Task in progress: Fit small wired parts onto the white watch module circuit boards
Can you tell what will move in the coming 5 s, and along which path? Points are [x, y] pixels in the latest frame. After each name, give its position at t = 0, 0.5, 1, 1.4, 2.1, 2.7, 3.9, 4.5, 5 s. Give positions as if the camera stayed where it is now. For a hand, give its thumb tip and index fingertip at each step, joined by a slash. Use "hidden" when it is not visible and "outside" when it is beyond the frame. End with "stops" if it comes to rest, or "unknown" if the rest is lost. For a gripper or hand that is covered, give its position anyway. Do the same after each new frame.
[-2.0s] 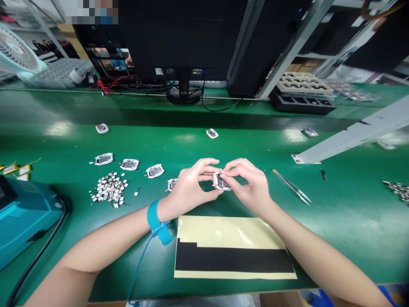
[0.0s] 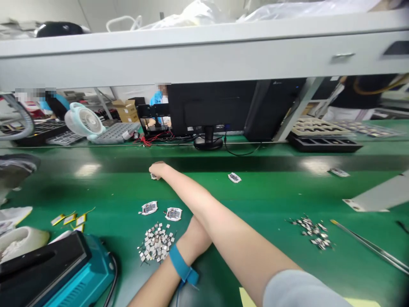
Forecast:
white watch module: [154, 175] [269, 209] [274, 211] stops
white watch module: [235, 177] [230, 177] [243, 192] [278, 238] [302, 235] [302, 235] [283, 238] [289, 250] [290, 248]
small wired part: hidden hidden hidden [318, 224] [316, 250] [322, 254] [285, 245] [286, 246] hidden
right hand: [146, 172]/[150, 171] [270, 216]/[262, 208] [290, 220]/[290, 218] [313, 222]/[313, 226] [320, 251]/[323, 253] [326, 260]/[335, 262] [288, 239]/[287, 242] [289, 262]/[277, 242] [287, 261]/[280, 240]

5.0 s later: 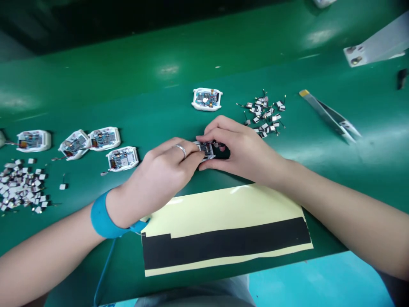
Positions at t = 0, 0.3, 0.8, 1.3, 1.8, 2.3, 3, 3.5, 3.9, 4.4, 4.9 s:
thin black stick tool: hidden hidden hidden hidden hidden hidden [233, 127] [234, 144] [220, 144] stops
left hand: [195, 160]/[200, 161] [197, 159]/[199, 162] [200, 157]/[201, 156] [201, 158]/[201, 156] [201, 158]/[201, 158] [199, 160]/[202, 160] [203, 161]/[202, 159] [202, 160]/[197, 162] [203, 160]/[205, 157] stops
right hand: [200, 165]/[199, 142] [201, 166]/[200, 145] [201, 167]/[201, 146] [202, 166]/[202, 145] [202, 166]/[202, 144] [202, 163]/[202, 144] [225, 132]/[214, 131] [227, 149]/[222, 140] [208, 166]/[201, 138] [209, 165]/[205, 144] [209, 165]/[206, 143]

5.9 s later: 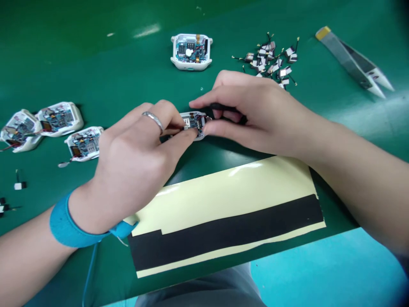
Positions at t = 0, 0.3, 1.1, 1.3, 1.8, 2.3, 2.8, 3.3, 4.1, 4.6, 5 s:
white watch module: [194, 125] [195, 126] [193, 125] [195, 126] [198, 128] [197, 128] [197, 135] [197, 127] [192, 130] [189, 131] [151, 98]
thin black stick tool: [220, 107] [231, 88] [210, 116] [215, 120] hidden hidden hidden hidden hidden hidden hidden
left hand: [195, 131]/[186, 137] [189, 139]/[188, 140] [178, 136]/[185, 140] [178, 135]/[185, 137] [175, 140]/[179, 16] [188, 145]/[192, 71] [198, 158]/[183, 45] unknown
right hand: [206, 127]/[193, 112] [222, 97]/[203, 90] [198, 120]/[193, 131] [196, 125]/[191, 132] [205, 100]/[201, 103] [204, 114]/[207, 122] [196, 117]/[190, 120] [212, 97]/[190, 115] [191, 114]/[195, 119] unknown

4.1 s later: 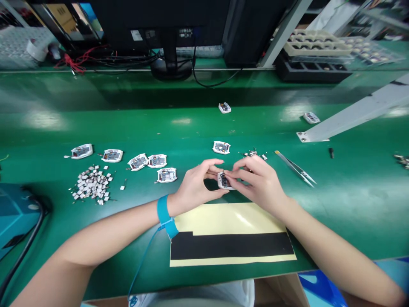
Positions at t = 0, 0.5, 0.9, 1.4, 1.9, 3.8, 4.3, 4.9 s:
white watch module: [225, 180] [224, 180] [207, 162] [178, 152] [182, 154] stops
white watch module: [224, 107] [224, 107] [224, 107] [222, 104] [266, 170] hidden [220, 178] [231, 168]
left hand: [228, 192]/[224, 164] [225, 191]/[224, 163] [207, 170]/[203, 146] [205, 157]/[210, 155] [244, 162]/[246, 163] unknown
right hand: [229, 176]/[229, 177] [225, 174]/[229, 178] [228, 135]/[212, 141] [225, 108]/[224, 103] [265, 177]/[265, 169] unknown

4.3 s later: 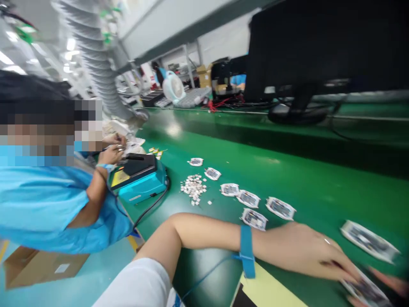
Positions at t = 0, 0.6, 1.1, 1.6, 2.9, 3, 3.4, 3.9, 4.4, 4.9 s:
white watch module: [364, 290] [390, 290] [388, 292] [386, 291] [380, 289] [380, 288] [377, 286] [385, 289] [377, 285] [380, 287]
left hand: [347, 278]/[351, 278] [359, 285]/[366, 293] [359, 280]/[367, 292] [366, 286]/[361, 285] [364, 286]/[361, 285] [364, 287]/[360, 286] [359, 282]/[359, 284] [349, 277]/[361, 283] [347, 278]/[350, 280] [360, 291]/[394, 287]

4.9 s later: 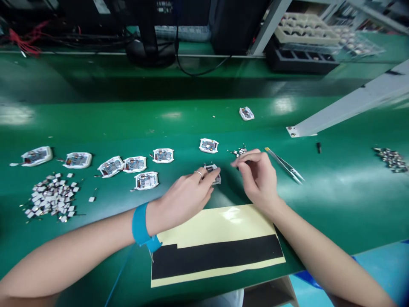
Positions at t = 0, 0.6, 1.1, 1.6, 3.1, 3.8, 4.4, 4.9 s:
white watch module: [208, 146] [208, 146] [208, 146] [208, 146] [212, 156] [232, 196] [210, 176] [211, 178]
white watch module: [213, 174] [210, 177] [213, 182] [215, 180] [174, 180] [170, 174] stops
left hand: [208, 184]/[217, 169] [209, 187]/[217, 153] [214, 194]/[216, 158] [217, 193]/[213, 161] [174, 174]/[182, 160] [240, 170]/[236, 175] [200, 191]/[203, 190] [200, 188]/[204, 188]
right hand: [235, 163]/[234, 164] [218, 174]/[217, 177] [219, 176]/[214, 177] [215, 171]/[215, 174] [212, 164]/[212, 154] [234, 204]/[229, 188] [212, 178]/[205, 174] [225, 175]/[226, 175]

